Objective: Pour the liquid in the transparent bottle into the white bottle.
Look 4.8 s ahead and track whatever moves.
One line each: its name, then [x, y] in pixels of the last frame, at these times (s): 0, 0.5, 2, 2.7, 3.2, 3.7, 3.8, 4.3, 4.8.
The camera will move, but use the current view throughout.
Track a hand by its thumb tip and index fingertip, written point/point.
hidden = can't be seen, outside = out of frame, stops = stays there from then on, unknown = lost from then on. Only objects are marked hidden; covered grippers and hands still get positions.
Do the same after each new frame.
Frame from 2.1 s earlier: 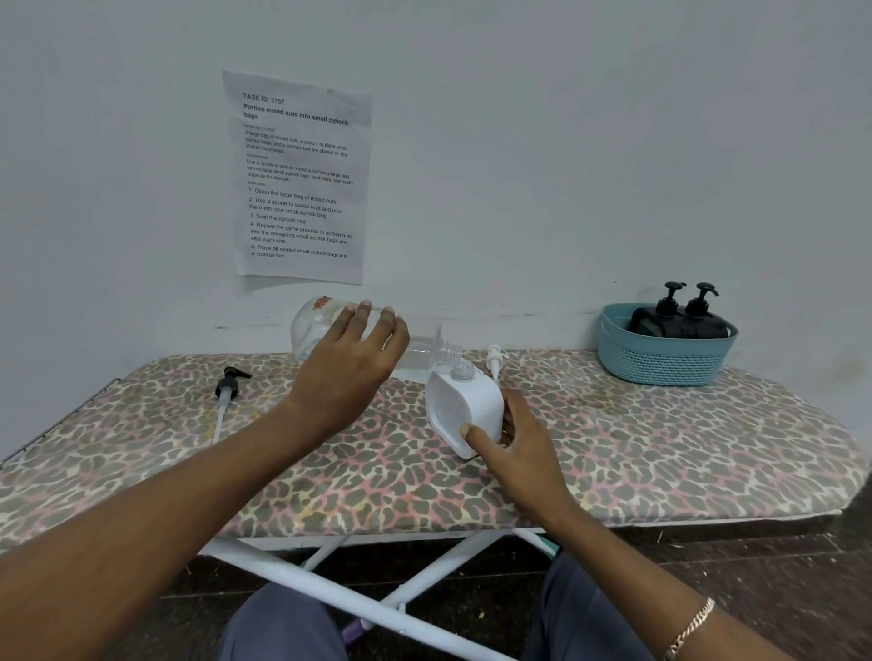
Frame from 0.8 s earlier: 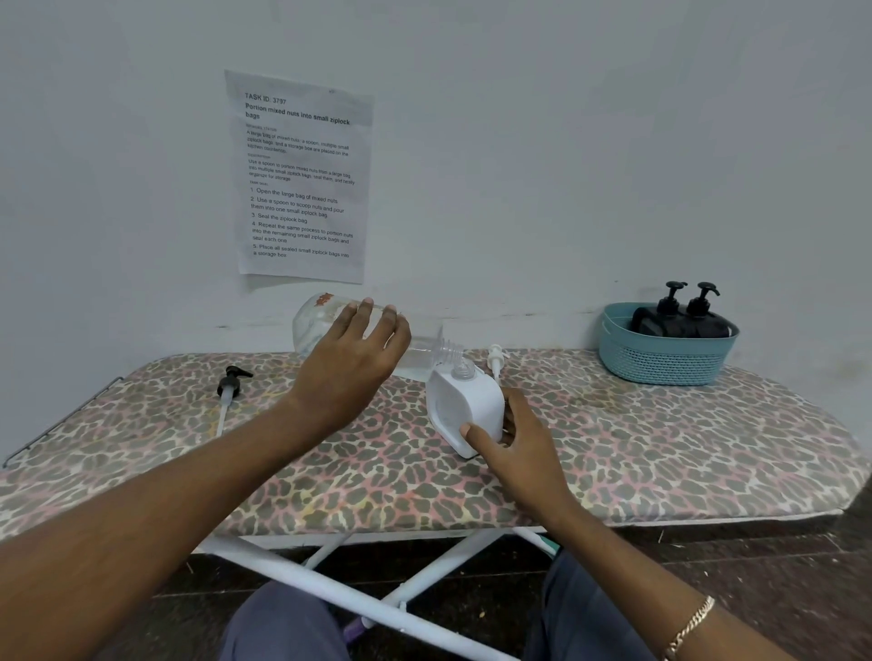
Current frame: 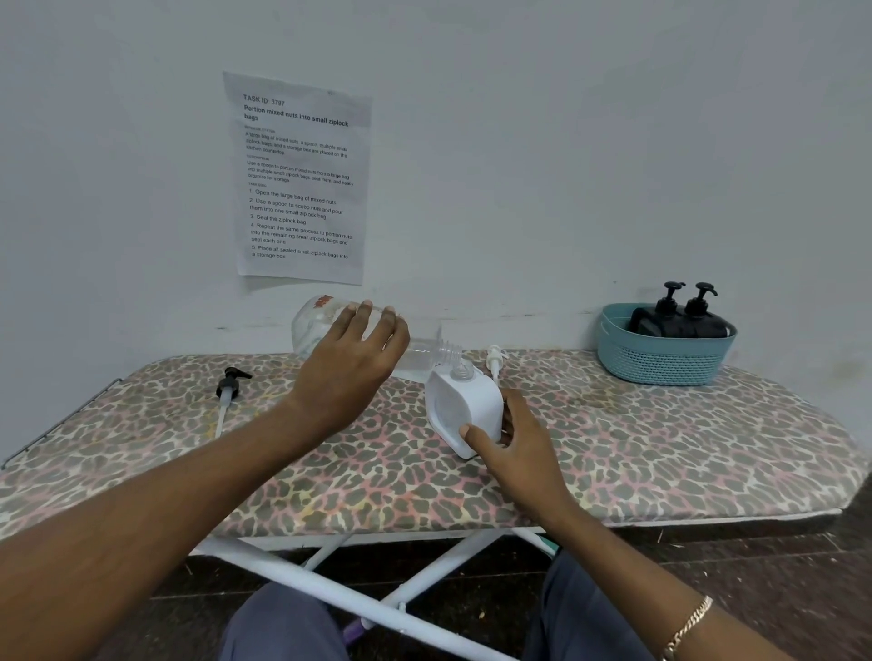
transparent plastic bottle: [371, 341] [370, 341] [371, 340] [372, 334] [373, 331] [375, 325] [375, 324] [379, 317] [383, 312]
left hand: [352, 345]/[382, 319] [351, 346]/[383, 319] [355, 343]/[384, 317] [358, 334]/[390, 310] [362, 328]/[393, 306] [366, 323]/[397, 302] [367, 323]/[397, 303] [380, 314]/[404, 296] [381, 310]/[411, 293]

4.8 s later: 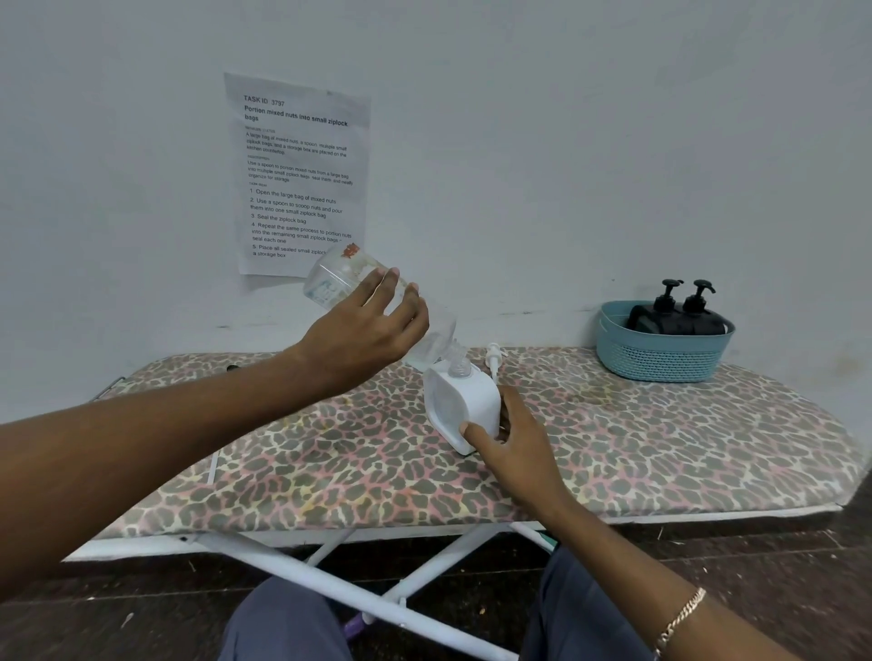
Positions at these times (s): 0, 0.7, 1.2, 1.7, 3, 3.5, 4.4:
transparent plastic bottle: [381, 309] [394, 300] [400, 294] [407, 289] [432, 279] [439, 276] [369, 350]
left hand: [380, 308]/[409, 291] [403, 300]/[421, 286] [407, 297]/[426, 283] [415, 296]/[435, 284] [439, 291]/[457, 281] [448, 295]/[462, 285] [375, 384]/[382, 332]

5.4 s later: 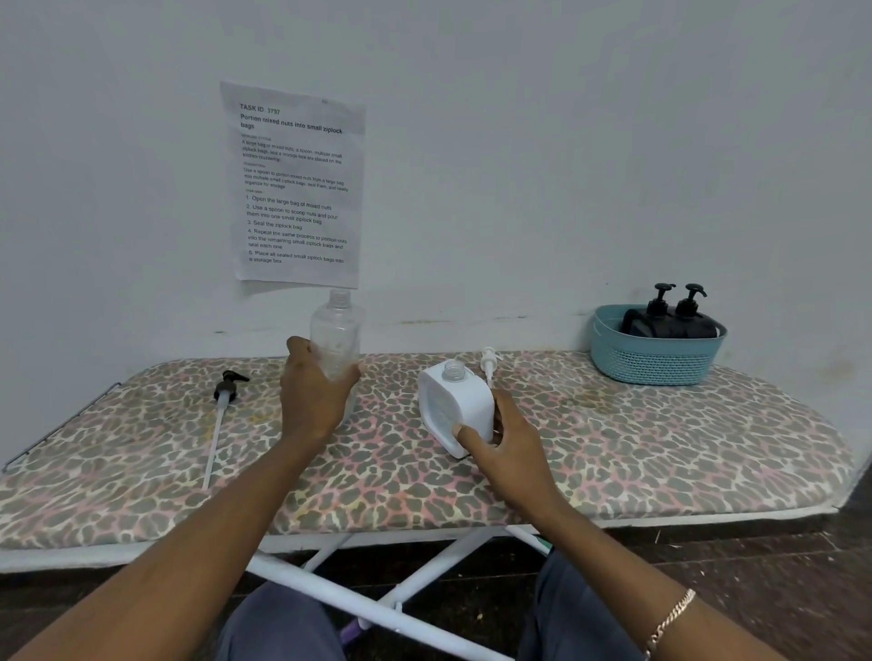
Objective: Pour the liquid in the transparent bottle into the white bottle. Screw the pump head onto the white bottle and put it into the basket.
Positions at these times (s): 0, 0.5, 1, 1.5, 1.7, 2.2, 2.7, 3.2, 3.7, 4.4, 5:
white square bottle: [456, 408] [456, 407] [455, 408] [442, 413] [436, 413] [431, 412] [429, 412] [430, 414] [439, 426] stops
white pump head: [489, 361] [489, 361] [489, 361] [489, 361] [489, 361] [489, 361] [486, 367] [469, 316] [441, 267] [442, 364] [441, 371]
left hand: [359, 364]/[317, 355] [351, 363]/[306, 356] [361, 373]/[292, 348] [462, 419]/[428, 400] [476, 433]/[426, 392] [437, 439]/[406, 396] [439, 436]/[406, 402] [435, 438]/[409, 400] [440, 449]/[422, 406] [441, 447]/[422, 405] [439, 448]/[422, 396]
right hand: [460, 425]/[475, 388] [459, 425]/[475, 387] [457, 425]/[473, 382] [463, 420]/[457, 408] [483, 428]/[460, 410] [498, 374]/[497, 368] [473, 360]/[494, 356] [461, 316]/[476, 328] [449, 269]/[437, 268] [443, 365]/[444, 351] [421, 390]/[446, 371]

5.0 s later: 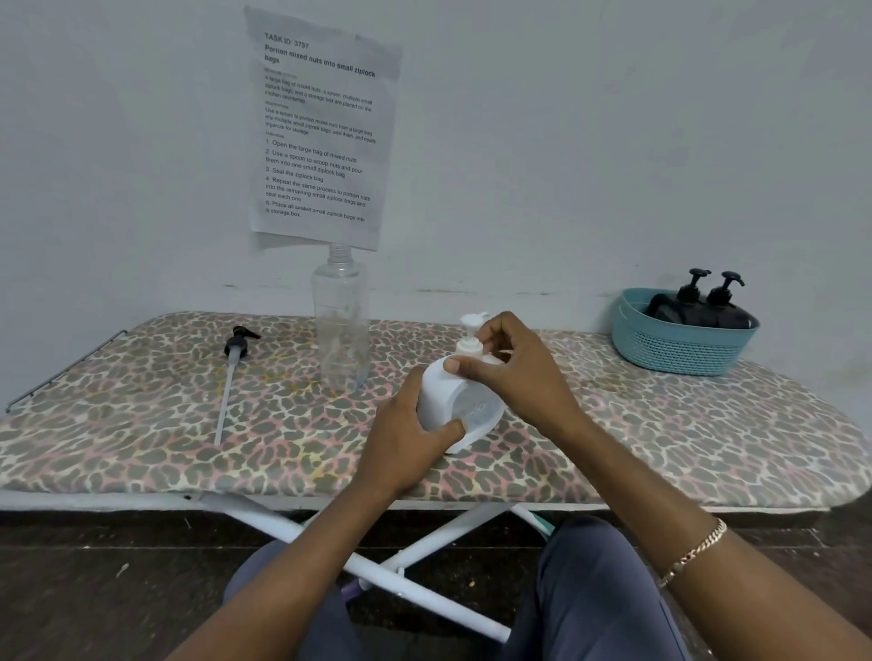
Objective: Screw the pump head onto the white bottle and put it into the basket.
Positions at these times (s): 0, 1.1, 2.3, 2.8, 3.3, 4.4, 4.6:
right hand: [450, 360]/[475, 342] [450, 360]/[446, 340] [454, 356]/[457, 338] [465, 353]/[454, 341] [465, 352]/[452, 339] [462, 354]/[464, 331] [461, 383]/[467, 335]

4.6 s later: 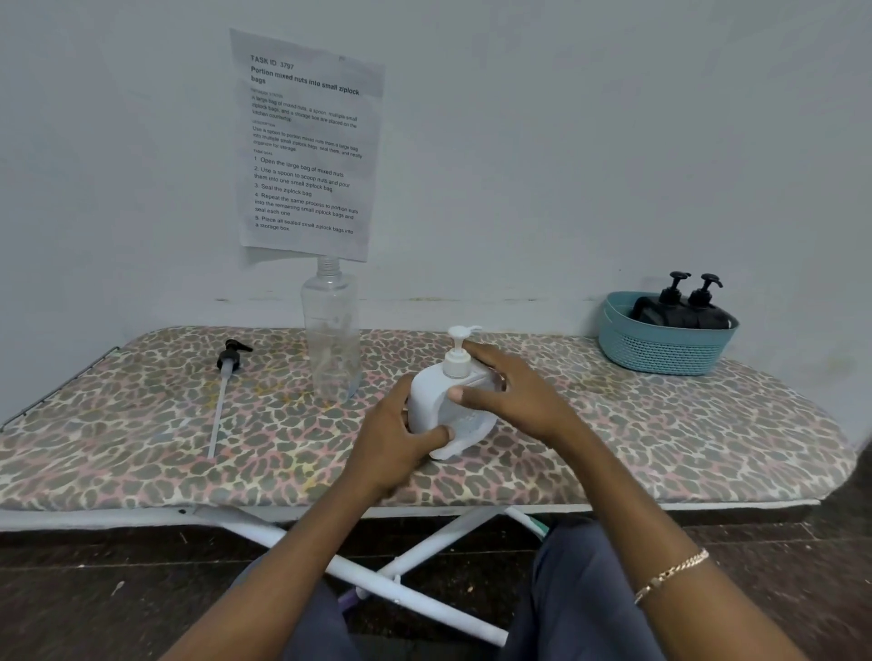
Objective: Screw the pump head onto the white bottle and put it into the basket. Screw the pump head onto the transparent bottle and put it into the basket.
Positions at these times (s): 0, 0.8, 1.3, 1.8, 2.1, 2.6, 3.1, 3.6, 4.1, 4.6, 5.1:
white square bottle: [454, 410] [523, 346] [641, 263] [645, 297] [640, 312] [638, 321] [647, 317] stops
white pump head: [458, 357] [533, 302] [657, 223] [657, 257] [646, 279] [644, 287] [649, 286] [643, 290] stops
left hand: [453, 427]/[437, 372] [503, 352]/[503, 310] [605, 266]/[593, 254] [648, 250]/[647, 266] [647, 261]/[649, 292] [662, 270]/[638, 304] [648, 278]/[639, 295] [547, 300]/[521, 285] [392, 333]/[376, 310] [218, 374]/[201, 361] [225, 416]/[203, 426]
right hand: [448, 390]/[454, 343] [545, 332]/[547, 317] [652, 254]/[696, 262] [637, 277]/[681, 284] [625, 287]/[662, 307] [626, 310]/[651, 318] [638, 299]/[652, 314] [563, 298]/[580, 289] [429, 327]/[444, 307] [217, 335]/[237, 318] [209, 357]/[228, 349]

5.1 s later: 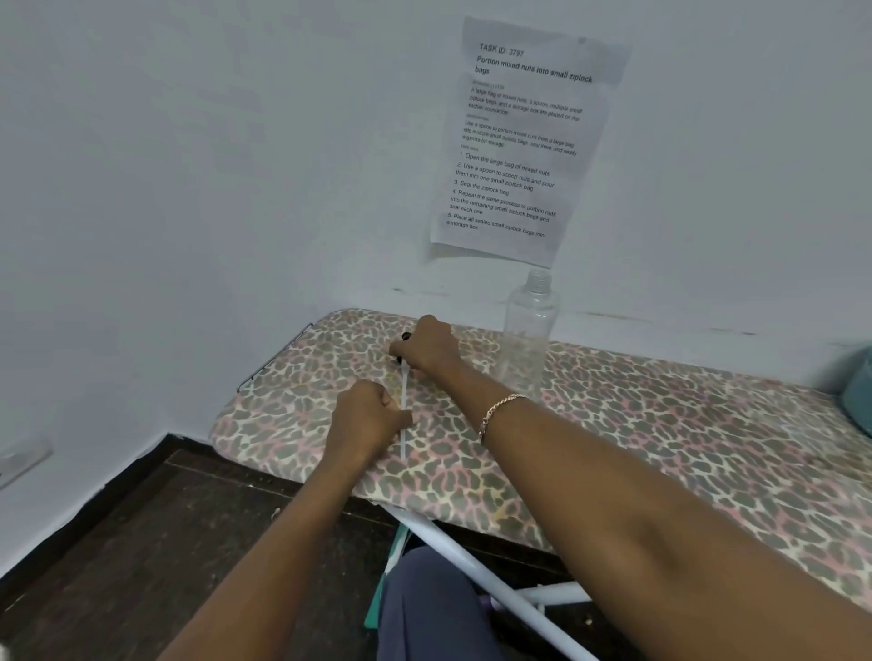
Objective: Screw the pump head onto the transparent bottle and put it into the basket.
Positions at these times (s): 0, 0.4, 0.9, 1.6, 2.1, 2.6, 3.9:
transparent plastic bottle: [526, 337] [526, 337] [526, 337] [526, 337] [526, 337] [528, 353] [581, 383]
black pump head with tube: [405, 354] [406, 358] [406, 357] [466, 104] outside [554, 122] [586, 300]
left hand: [409, 415]/[390, 421] [409, 421]/[391, 419] [415, 416]/[402, 415] [479, 244]/[473, 244] [593, 308]/[501, 267] [565, 334]/[509, 307] [604, 371]/[580, 324]
right hand: [394, 352]/[415, 349] [423, 347]/[426, 342] [403, 372]/[416, 364] [472, 110]/[504, 119] [616, 1]/[630, 13] [561, 128]/[571, 125] [594, 314]/[604, 296]

